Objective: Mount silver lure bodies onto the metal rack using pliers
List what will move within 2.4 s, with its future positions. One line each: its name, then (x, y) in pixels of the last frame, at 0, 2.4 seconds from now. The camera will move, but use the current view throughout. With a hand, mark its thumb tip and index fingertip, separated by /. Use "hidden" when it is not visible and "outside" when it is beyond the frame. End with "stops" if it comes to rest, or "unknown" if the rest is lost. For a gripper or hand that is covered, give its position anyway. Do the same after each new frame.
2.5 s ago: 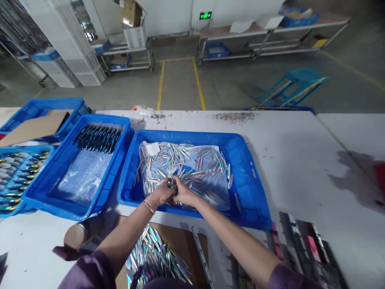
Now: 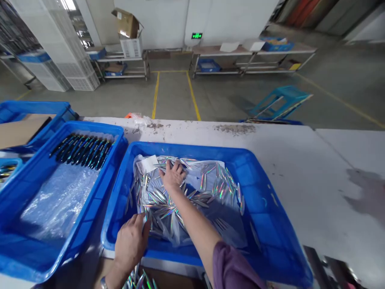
bunch of silver lure bodies: (173, 170) outside
left hand: (146, 222)/(146, 217) outside
right hand: (160, 170)/(168, 160) outside

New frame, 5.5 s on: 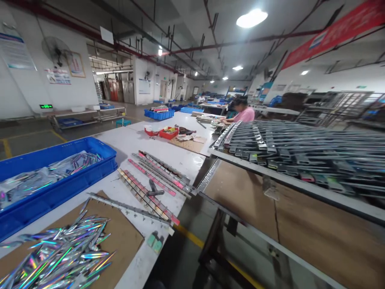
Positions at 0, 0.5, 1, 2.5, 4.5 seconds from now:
dark metal pliers: (154, 190) (154, 190) (154, 190) (154, 190) (127, 207)

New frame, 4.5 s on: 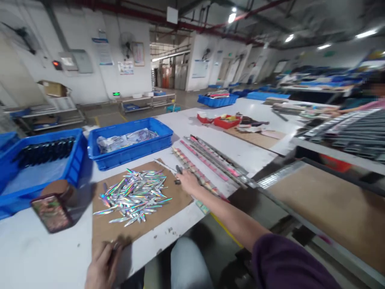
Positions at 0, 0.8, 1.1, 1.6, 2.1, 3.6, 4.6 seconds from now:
long metal rack strip: (179, 177) (170, 213) (167, 250) (160, 249) (172, 246) (191, 223) (189, 222)
dark metal pliers: (180, 171) (174, 198) (167, 228) (158, 225) (202, 250) (210, 230) (208, 223)
single silver lure body: (114, 244) outside outside (95, 273) (135, 232) (197, 204) (198, 204)
left hand: (117, 253)/(118, 252) (75, 283)/(80, 276) outside/(98, 282) (103, 275)/(105, 270) (145, 239)/(142, 234) (198, 204)/(198, 208) (199, 204)/(197, 208)
right hand: (180, 180)/(177, 177) (182, 211)/(171, 207) (179, 242)/(165, 239) (167, 239)/(159, 240) (195, 248)/(188, 230) (213, 228)/(208, 228) (213, 229)/(207, 218)

